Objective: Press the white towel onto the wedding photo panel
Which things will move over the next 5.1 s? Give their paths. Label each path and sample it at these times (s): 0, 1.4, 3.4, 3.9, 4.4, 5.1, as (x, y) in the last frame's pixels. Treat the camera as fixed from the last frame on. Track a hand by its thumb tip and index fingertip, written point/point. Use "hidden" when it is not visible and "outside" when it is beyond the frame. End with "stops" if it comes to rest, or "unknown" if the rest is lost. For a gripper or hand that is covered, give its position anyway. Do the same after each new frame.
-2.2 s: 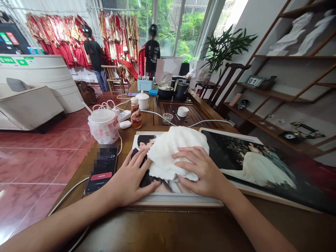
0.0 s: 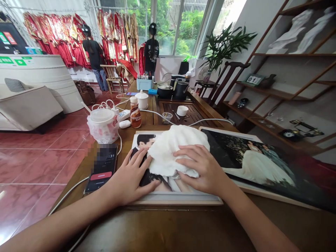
white towel: (178, 150) (174, 155) (176, 154) (176, 154) (176, 154) (173, 155)
left hand: (158, 182)/(157, 158) (159, 183)/(159, 156) (158, 182)/(160, 155) (161, 181)/(164, 156) (160, 181)/(161, 155) (156, 183)/(157, 155)
right hand: (179, 173)/(177, 168) (177, 177)/(174, 170) (190, 191)/(175, 172) unknown

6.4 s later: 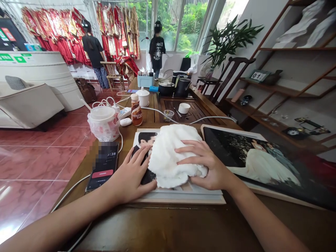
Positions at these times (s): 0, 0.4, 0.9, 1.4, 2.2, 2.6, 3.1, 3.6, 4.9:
right hand: (190, 174)/(179, 166) (192, 175)/(182, 167) (193, 173)/(185, 168) (191, 173)/(183, 168) (189, 171)/(183, 165) (188, 170)/(181, 164) (187, 168)/(180, 161) (188, 169)/(182, 164) (187, 169)/(178, 162)

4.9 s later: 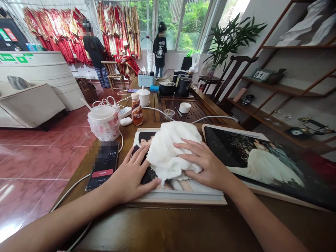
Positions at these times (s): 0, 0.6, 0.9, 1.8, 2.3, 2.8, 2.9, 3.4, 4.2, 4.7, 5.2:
white towel: (174, 150) (176, 155) (178, 156) (174, 153) (172, 151) (175, 154) (177, 158) (177, 153) (174, 162) (177, 159) (178, 161)
right hand: (187, 169)/(178, 162) (188, 171)/(180, 165) (188, 171)/(180, 165) (188, 171)/(180, 164) (186, 170)/(178, 162) (190, 173)/(179, 166) (190, 171)/(181, 165) (190, 170)/(183, 164) (196, 174)/(186, 169) (198, 171)/(188, 167) (199, 172)/(189, 167)

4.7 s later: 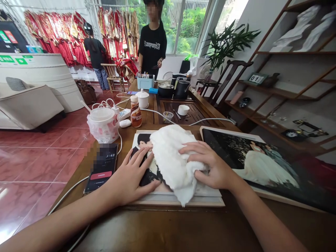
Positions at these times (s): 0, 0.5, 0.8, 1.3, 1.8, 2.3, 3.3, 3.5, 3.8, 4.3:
right hand: (197, 172)/(187, 168) (197, 173)/(188, 169) (193, 176)/(183, 171) (196, 173)/(186, 169) (195, 171)/(186, 166) (195, 171)/(186, 165) (192, 175)/(181, 168) (193, 171)/(184, 164) (192, 177)/(182, 170) (191, 177)/(182, 171)

